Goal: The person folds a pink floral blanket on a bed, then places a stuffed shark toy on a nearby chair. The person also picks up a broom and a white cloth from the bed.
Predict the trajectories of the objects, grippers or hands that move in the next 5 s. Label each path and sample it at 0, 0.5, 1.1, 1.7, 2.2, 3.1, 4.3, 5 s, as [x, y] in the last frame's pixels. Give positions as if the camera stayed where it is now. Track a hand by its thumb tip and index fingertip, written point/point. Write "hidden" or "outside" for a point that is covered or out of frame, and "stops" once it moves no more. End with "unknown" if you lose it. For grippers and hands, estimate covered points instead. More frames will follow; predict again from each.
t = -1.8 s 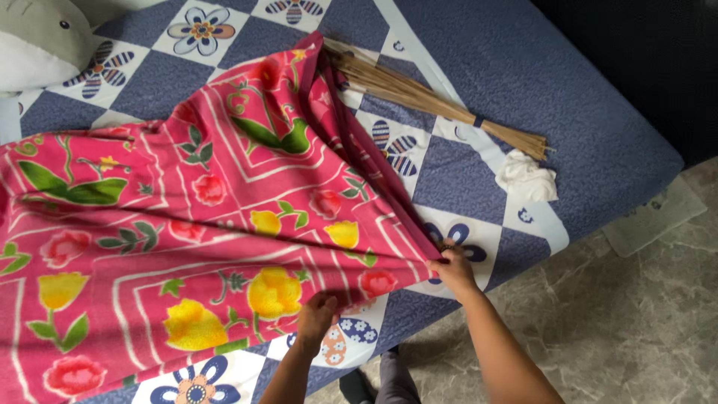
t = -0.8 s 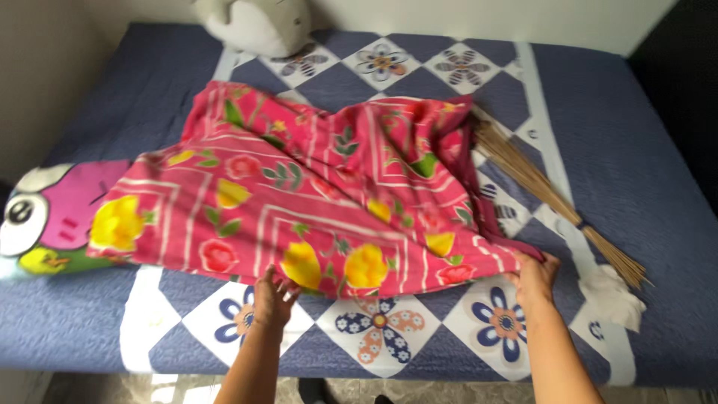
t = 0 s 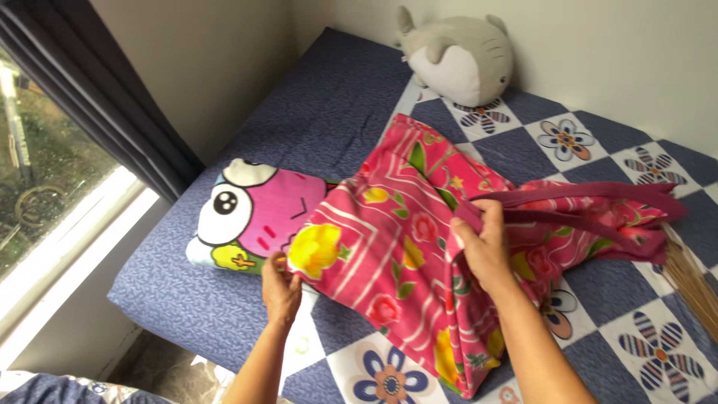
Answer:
pink floral blanket: [443, 247] [432, 238] [485, 277] outside hidden outside outside outside
left hand: [298, 274]/[280, 255] [312, 224]/[316, 219] [442, 285]/[437, 263] outside outside outside outside outside
right hand: [455, 220]/[469, 206] [354, 221]/[358, 196] [498, 248]/[501, 240] unknown

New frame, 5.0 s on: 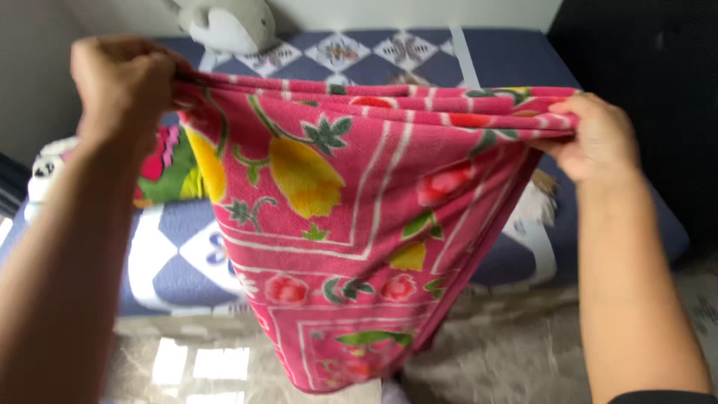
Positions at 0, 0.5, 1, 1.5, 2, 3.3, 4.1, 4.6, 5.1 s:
pink floral blanket: [353, 213] [352, 230] [354, 224] [345, 252] [301, 169] [313, 186] [327, 195] [240, 87] [157, 171]
left hand: [163, 69]/[186, 69] [307, 269]/[296, 248] [299, 225]/[299, 235] [242, 241]/[250, 248] [147, 73]/[149, 64] [285, 192]/[258, 173] [257, 202]/[269, 213] [118, 62]/[131, 72] [74, 196]/[84, 206]
right hand: [560, 104]/[561, 101] [398, 229]/[410, 203] [414, 224]/[415, 230] [447, 223]/[444, 215] [413, 44]/[415, 42] [369, 171]/[380, 147] [389, 189]/[393, 195] [343, 103]/[341, 110] [222, 149]/[238, 152]

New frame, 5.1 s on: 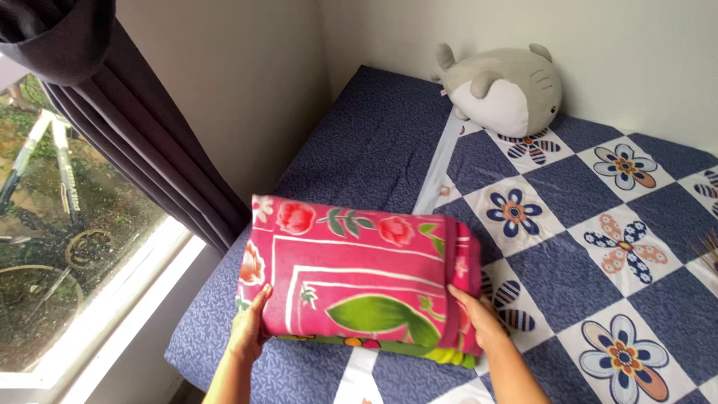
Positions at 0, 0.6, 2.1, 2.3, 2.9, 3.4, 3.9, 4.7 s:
left hand: [268, 280]/[267, 281] [266, 292]/[275, 293] unknown
right hand: [450, 283]/[455, 278] [465, 291]/[461, 303] outside unknown

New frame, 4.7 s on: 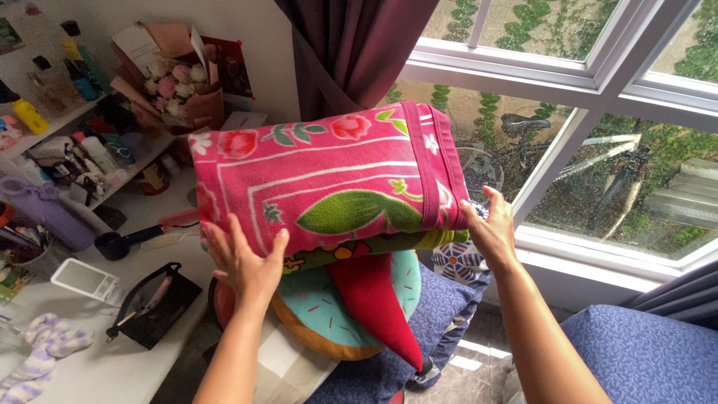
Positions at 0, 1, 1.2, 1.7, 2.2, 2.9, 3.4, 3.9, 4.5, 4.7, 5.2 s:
pink floral blanket: [331, 180] [397, 193] stops
green cartoon-print folded blanket: [365, 247] [406, 261] stops
left hand: [285, 234]/[226, 215] [496, 307]/[485, 256] outside/[616, 359] outside outside outside outside outside outside outside [598, 350]/[600, 336]
right hand: [462, 204]/[486, 188] [529, 292]/[540, 266] outside/[689, 398] outside unknown

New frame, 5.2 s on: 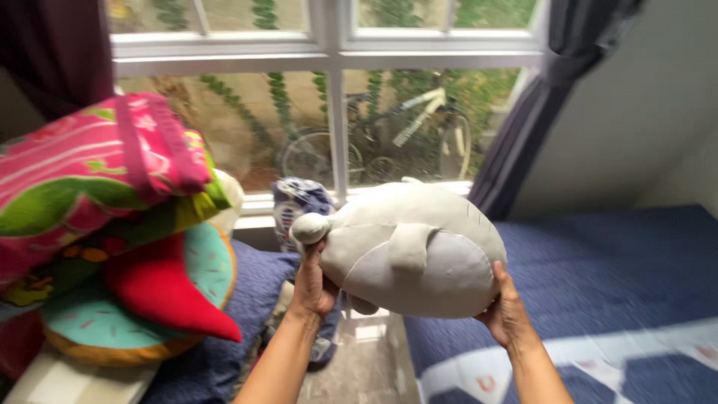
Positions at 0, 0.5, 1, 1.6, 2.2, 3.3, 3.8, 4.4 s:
gray stuffed shark toy: [409, 249] [304, 153] [276, 162] [277, 148] [294, 125] hidden hidden hidden
left hand: [321, 238]/[335, 228] [239, 158]/[236, 155] [235, 184]/[214, 201] [264, 176]/[234, 182] [440, 220]/[443, 205] outside outside outside
right hand: [499, 264]/[478, 263] [366, 186]/[375, 175] [319, 201]/[328, 189] [313, 182]/[335, 154] [460, 232]/[471, 212] outside outside outside

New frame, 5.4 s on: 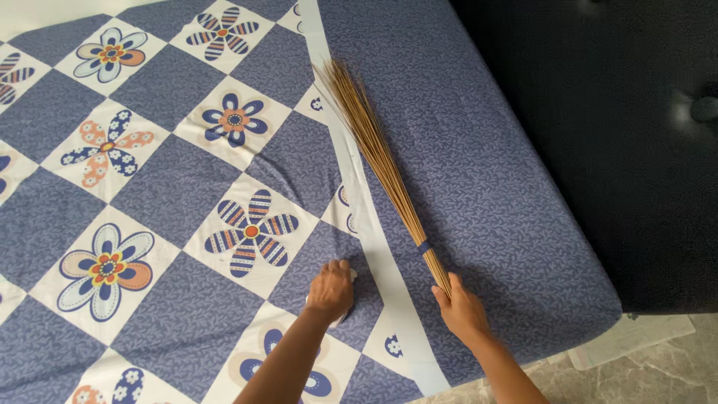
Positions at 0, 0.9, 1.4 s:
straw stick broom: [389, 180] [390, 170] [422, 151]
white cloth: [346, 294] [349, 318] [298, 342]
left hand: [345, 278]/[344, 272] [351, 282]/[349, 273] [304, 299]/[304, 283]
right hand: [435, 287]/[447, 281] [441, 269]/[448, 247] [414, 257]/[423, 239]

